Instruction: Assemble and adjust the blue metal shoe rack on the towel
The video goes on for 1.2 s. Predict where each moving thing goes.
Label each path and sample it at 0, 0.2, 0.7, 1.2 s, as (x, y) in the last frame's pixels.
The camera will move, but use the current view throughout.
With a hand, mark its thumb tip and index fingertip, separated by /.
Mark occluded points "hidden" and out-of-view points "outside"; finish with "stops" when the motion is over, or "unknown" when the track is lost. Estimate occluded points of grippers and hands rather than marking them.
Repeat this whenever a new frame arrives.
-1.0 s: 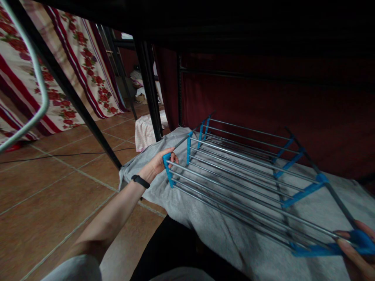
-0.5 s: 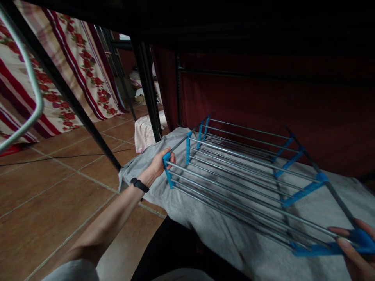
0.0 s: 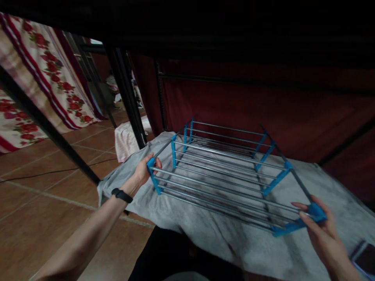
metal shoe rack with blue connectors: (224, 173) (221, 168) (219, 164) (227, 163)
right hand: (302, 214)/(314, 198) (315, 211)/(313, 197) (319, 188)/(301, 186) (307, 186)/(297, 183)

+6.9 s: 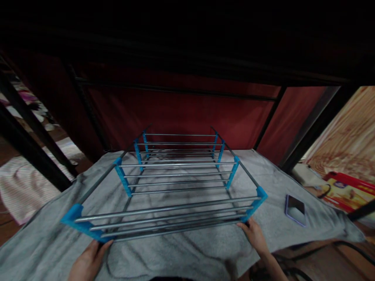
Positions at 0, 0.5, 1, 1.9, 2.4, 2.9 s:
metal shoe rack with blue connectors: (179, 181) (178, 184) (179, 182) (182, 169) (183, 165) (183, 165)
left hand: (110, 244)/(108, 244) (89, 231)/(90, 230) (125, 145)/(127, 137) (218, 146)/(219, 146) (221, 146)/(220, 147) (221, 146)/(220, 147)
right hand: (240, 223)/(240, 220) (257, 212)/(254, 204) (239, 152)/(238, 152) (227, 152)/(225, 153) stops

